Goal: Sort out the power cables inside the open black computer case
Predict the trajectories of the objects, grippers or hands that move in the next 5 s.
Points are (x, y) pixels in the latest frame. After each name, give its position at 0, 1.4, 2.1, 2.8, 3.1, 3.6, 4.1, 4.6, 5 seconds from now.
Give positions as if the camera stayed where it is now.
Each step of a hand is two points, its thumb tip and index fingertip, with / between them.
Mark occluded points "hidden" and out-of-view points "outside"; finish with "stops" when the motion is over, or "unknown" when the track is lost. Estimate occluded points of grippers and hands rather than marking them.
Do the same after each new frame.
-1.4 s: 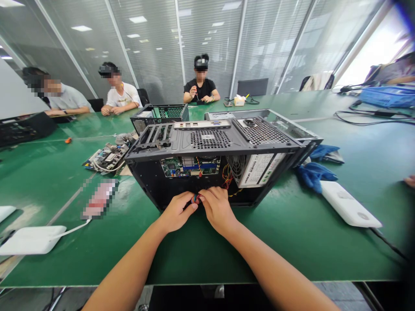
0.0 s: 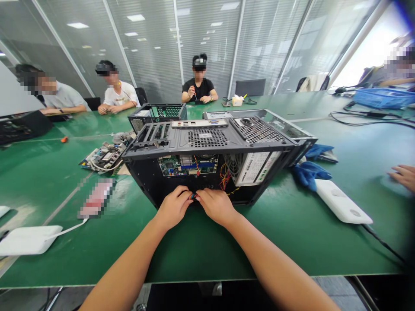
left hand: (190, 200)/(193, 197) (192, 201)/(193, 199) (193, 203)/(192, 207) (194, 202)/(191, 207) (196, 205)/(193, 207) (193, 202)/(190, 210) (192, 200)/(190, 205) (191, 203)/(190, 206) (192, 206)/(190, 208)

